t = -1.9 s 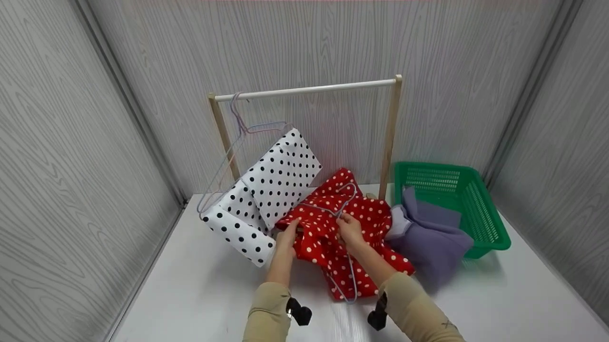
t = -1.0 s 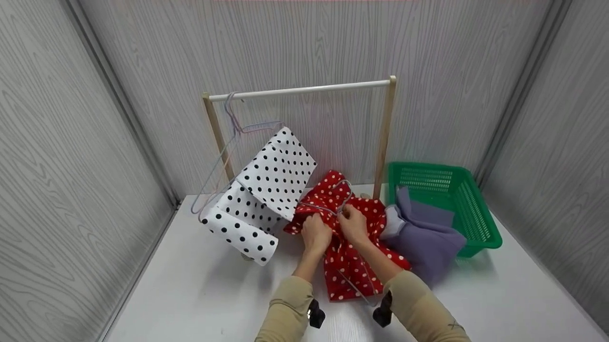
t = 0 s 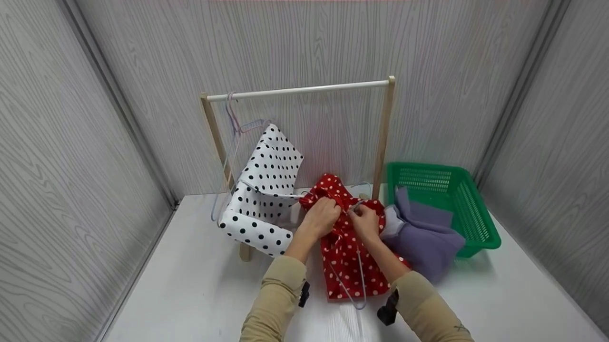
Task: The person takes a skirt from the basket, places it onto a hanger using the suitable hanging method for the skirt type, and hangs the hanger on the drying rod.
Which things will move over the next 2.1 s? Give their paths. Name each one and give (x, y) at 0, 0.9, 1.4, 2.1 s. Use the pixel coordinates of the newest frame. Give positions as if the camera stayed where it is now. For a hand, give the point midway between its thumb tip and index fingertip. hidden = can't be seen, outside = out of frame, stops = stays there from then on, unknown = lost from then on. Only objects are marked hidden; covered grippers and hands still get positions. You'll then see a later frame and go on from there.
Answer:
red polka-dot skirt: (346, 242) (343, 219) (329, 219) (331, 225)
light blue wire hanger: (353, 219) (359, 204) (360, 201) (346, 205)
left hand: (331, 208) (307, 182) (274, 206) (308, 224)
right hand: (346, 206) (351, 191) (352, 189) (337, 194)

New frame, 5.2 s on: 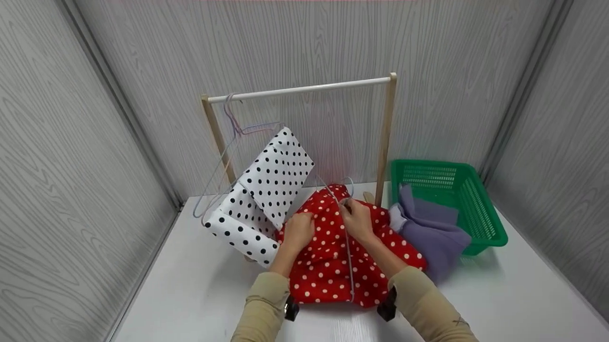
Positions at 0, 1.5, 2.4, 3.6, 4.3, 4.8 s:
light blue wire hanger: (344, 216) (350, 220) (349, 219) (344, 220) (335, 217) (315, 204)
left hand: (310, 216) (287, 208) (315, 231) (342, 249) (338, 249) (319, 238)
right hand: (336, 201) (345, 206) (344, 204) (340, 204) (344, 201) (409, 222)

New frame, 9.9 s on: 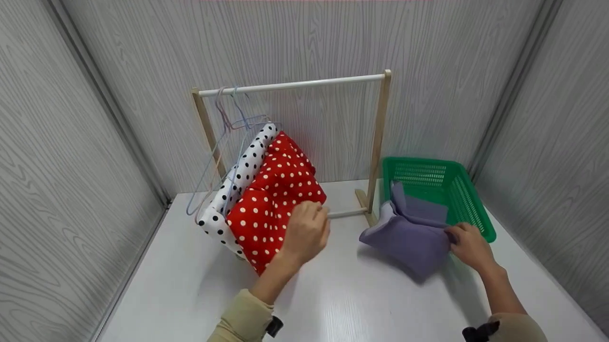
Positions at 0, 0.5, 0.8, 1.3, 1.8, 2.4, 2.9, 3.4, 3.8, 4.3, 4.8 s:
purple skirt: (408, 234) (411, 235) (412, 236) (409, 232) (400, 227) (385, 221) (389, 222) (393, 222) (396, 217) (386, 210) (356, 201)
left hand: (324, 210) (375, 253) (382, 252) (389, 252) (357, 259) (364, 236) (364, 229) (358, 214) (350, 201) (329, 184) (298, 169)
right hand: (445, 231) (449, 233) (447, 232) (442, 224) (420, 225) (403, 207) (404, 221) (432, 236) (434, 238) (445, 237) (448, 236)

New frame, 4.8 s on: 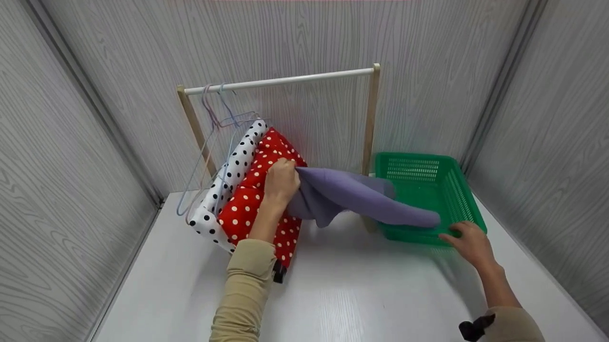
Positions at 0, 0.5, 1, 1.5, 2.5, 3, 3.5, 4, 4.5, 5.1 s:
purple skirt: (347, 197) (335, 203) (316, 239) (322, 245) (318, 240) (330, 237) (325, 240) (315, 245) (318, 243) (320, 240)
left hand: (289, 166) (264, 162) (269, 181) (285, 206) (279, 200) (296, 196) (303, 228) (284, 223) (289, 219) (301, 228)
right hand: (440, 228) (440, 227) (438, 227) (433, 225) (343, 232) (336, 199) (331, 211) (332, 229) (330, 223) (330, 216)

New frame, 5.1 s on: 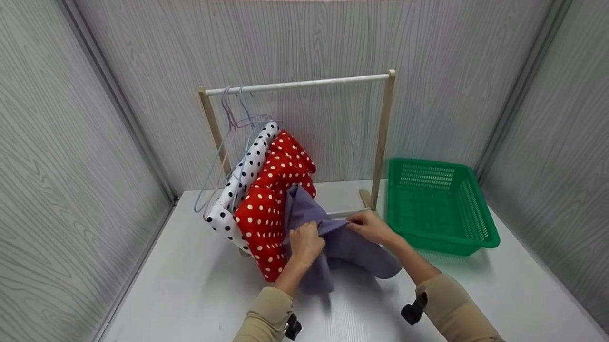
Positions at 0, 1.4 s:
purple skirt: (332, 242) (340, 225)
left hand: (313, 230) (279, 171)
right hand: (342, 219) (390, 202)

